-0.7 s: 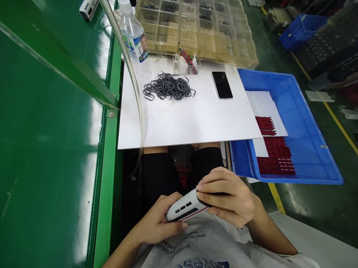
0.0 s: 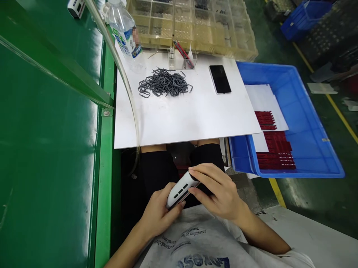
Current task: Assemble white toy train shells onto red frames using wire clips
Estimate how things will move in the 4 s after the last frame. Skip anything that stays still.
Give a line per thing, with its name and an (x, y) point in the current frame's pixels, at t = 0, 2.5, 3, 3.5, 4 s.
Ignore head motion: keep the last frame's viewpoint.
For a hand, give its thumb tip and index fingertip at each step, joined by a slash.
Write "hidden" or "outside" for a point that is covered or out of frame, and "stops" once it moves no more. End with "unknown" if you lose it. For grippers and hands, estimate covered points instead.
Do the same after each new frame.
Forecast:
red train frame: hidden (264, 124) (280, 122) (269, 161) (202, 138)
right hand: (191, 187)/(187, 172) (254, 129)/(258, 125) (298, 131)/(296, 132) (260, 169)/(251, 175) (213, 174)/(210, 177)

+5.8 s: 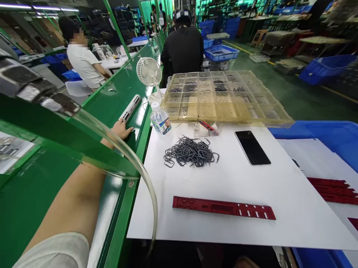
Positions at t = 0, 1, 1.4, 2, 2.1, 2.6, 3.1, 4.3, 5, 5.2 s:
white toy train shell: (130, 109) (120, 124) outside hidden hidden outside outside outside outside outside
yellow air blow gun: (20, 80) (20, 80) (20, 80) hidden hidden outside outside outside outside hidden
left hand: (137, 128)/(133, 124) (130, 146)/(125, 142) (74, 252)/(71, 252) outside outside outside outside outside outside outside

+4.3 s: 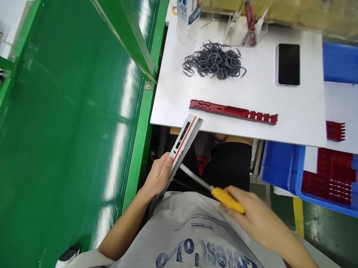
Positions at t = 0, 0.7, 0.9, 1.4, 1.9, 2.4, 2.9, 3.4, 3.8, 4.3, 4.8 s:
white toy train shell: (179, 151) (162, 160) (170, 154) (173, 162) (205, 165) (251, 149) (251, 108) (245, 110) (249, 124) (242, 172) (236, 178)
yellow air blow gun: (227, 199) (309, 148) hidden hidden hidden hidden hidden hidden hidden hidden hidden
left hand: (173, 155)/(174, 169) (152, 149)/(171, 163) (155, 156)/(174, 167) (161, 156)/(179, 163) (191, 174)/(188, 162) (204, 150)/(214, 135) (214, 104)/(217, 92) (210, 106)/(213, 95) (222, 128)/(218, 107) (196, 181)/(214, 162) (191, 184)/(208, 167)
right hand: (220, 202)/(227, 207) (263, 153)/(264, 141) unknown

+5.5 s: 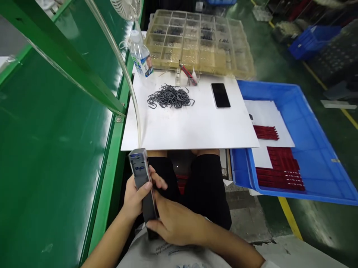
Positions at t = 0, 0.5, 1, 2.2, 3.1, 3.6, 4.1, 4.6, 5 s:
white toy train shell: (145, 192) (143, 194) (136, 189) (151, 187) (164, 195) (173, 199) (177, 194) (177, 196) (159, 217)
dark wire clip: hidden (195, 100) (198, 98) (157, 171) hidden hidden hidden hidden hidden
left hand: (149, 185)/(152, 169) (148, 175)/(155, 174) (134, 171)/(144, 175) (164, 192)/(165, 187) (173, 210)/(167, 205) (180, 214)/(175, 208) (178, 202)/(174, 200) (179, 205)/(173, 204) (165, 219)/(179, 196)
right hand: (148, 228)/(148, 198) (194, 100)/(192, 97) (201, 98)/(198, 99) (163, 177)/(155, 170) (169, 197)/(167, 182) (183, 203)/(177, 189) (179, 195)/(179, 174) (181, 194)/(178, 179) (188, 192)/(188, 179)

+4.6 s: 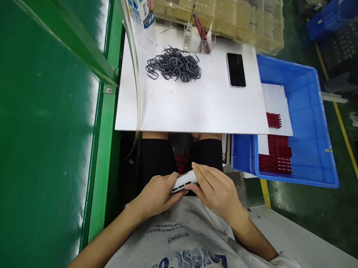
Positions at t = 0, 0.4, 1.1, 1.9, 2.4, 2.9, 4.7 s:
white toy train shell: (184, 182) (168, 205) (117, 164) (154, 162) (163, 158) (173, 169) (187, 182)
dark wire clip: hidden hidden hidden (200, 92) (197, 107) (192, 149) hidden
left hand: (184, 190)/(177, 188) (176, 209)/(186, 182) (138, 182)/(136, 162) (158, 169)/(158, 166) (165, 169)/(165, 168) (172, 181)/(173, 175) (187, 201)/(180, 186)
right hand: (189, 181)/(188, 165) (201, 180)/(198, 165) (179, 98)/(180, 99) (197, 94)/(196, 98) (194, 109)/(194, 104) (195, 161)/(184, 149) (220, 179)/(216, 175)

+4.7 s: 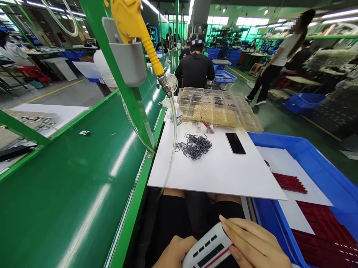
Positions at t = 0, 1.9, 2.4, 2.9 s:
red train frame: hidden (286, 186) (304, 184) (273, 227)
right hand: (235, 241)/(225, 224) (277, 187)/(280, 183) (315, 194)/(317, 195) (277, 238)/(277, 248)

